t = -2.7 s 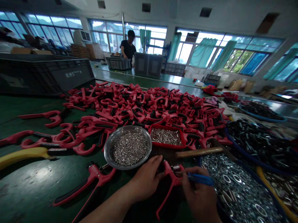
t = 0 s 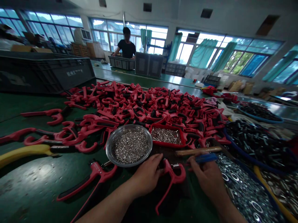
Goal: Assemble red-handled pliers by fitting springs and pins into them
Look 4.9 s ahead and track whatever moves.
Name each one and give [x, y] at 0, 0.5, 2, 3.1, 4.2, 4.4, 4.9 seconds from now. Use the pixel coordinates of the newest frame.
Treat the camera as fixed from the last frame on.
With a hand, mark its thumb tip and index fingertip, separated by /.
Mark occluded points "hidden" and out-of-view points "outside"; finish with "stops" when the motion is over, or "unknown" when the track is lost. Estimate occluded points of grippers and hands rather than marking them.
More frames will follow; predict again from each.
blue-handled screwdriver: [201, 159] [176, 128] stops
left hand: [162, 169]/[164, 155] [135, 152]/[136, 148] [137, 144]/[136, 145] [165, 167]/[164, 167] [167, 158]/[164, 161] [167, 157]/[165, 160] [166, 161]/[167, 165]
right hand: [189, 155]/[191, 155] [171, 131]/[174, 135] [185, 160]/[182, 160] [184, 165]/[180, 162] [171, 168]/[168, 161] [168, 166]/[166, 162] [168, 165]/[168, 163]

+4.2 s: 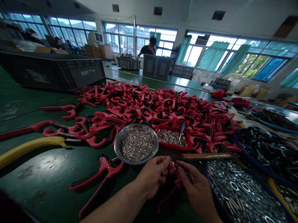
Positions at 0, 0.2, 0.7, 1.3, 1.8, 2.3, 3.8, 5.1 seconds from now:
red-handled pliers with spring: [176, 180] [176, 180] [176, 180] [176, 180] [176, 180] [178, 180] [175, 181] [184, 184]
left hand: [173, 159]/[170, 162] [174, 159]/[171, 162] [173, 163]/[173, 167] [173, 168]/[179, 166] [174, 172]/[180, 161] [175, 168]/[174, 168] [165, 169]/[166, 171] [179, 171]/[178, 172]
right hand: [178, 170]/[174, 163] [174, 168]/[173, 164] [175, 166]/[174, 165] [178, 169]/[176, 167] [178, 172]/[175, 172] [185, 174]/[182, 173] [182, 178]/[179, 177] [192, 200]/[186, 183]

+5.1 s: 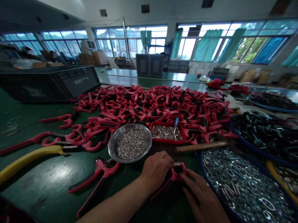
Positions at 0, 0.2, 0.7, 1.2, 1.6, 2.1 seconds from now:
left hand: [172, 164]/[171, 164] [170, 164]/[172, 164] [171, 164]/[171, 165] [169, 164]/[170, 165] [165, 169]/[172, 166] [170, 178]/[176, 171]
right hand: [186, 190]/[179, 174] [188, 192]/[180, 175] [189, 193]/[181, 174] [189, 194]/[182, 175] [189, 194]/[181, 177] [188, 143]/[187, 146]

